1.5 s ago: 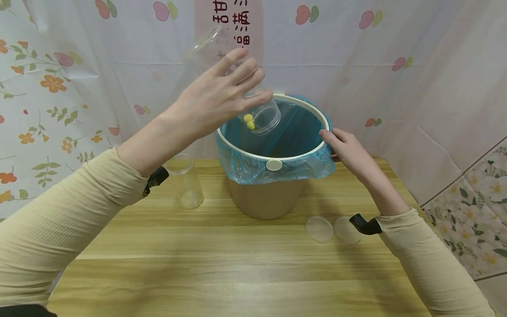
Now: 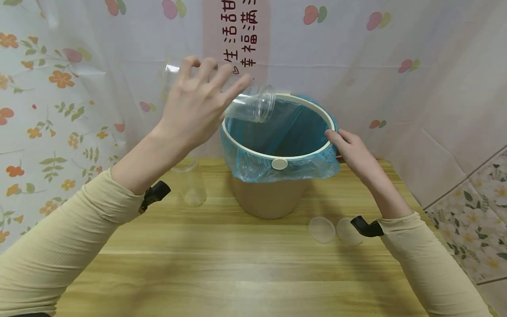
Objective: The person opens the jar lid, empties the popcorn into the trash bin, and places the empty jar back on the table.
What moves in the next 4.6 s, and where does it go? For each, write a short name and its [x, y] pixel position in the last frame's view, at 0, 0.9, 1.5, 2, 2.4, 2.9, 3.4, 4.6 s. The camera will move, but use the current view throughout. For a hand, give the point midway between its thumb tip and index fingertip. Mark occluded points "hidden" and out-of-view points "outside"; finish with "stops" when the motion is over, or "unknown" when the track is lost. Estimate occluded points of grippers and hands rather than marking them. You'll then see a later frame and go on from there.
clear plastic jar: [219, 93] [201, 104] [192, 125] [193, 148] [199, 165] [210, 180] [214, 186] [215, 190]
left hand: [235, 85] [213, 101] [198, 121] [200, 148] [204, 164] [215, 179] [218, 186] [219, 189]
right hand: [328, 133] [329, 135] [328, 136] [329, 136] [330, 136] [333, 137] [334, 137] [340, 155]

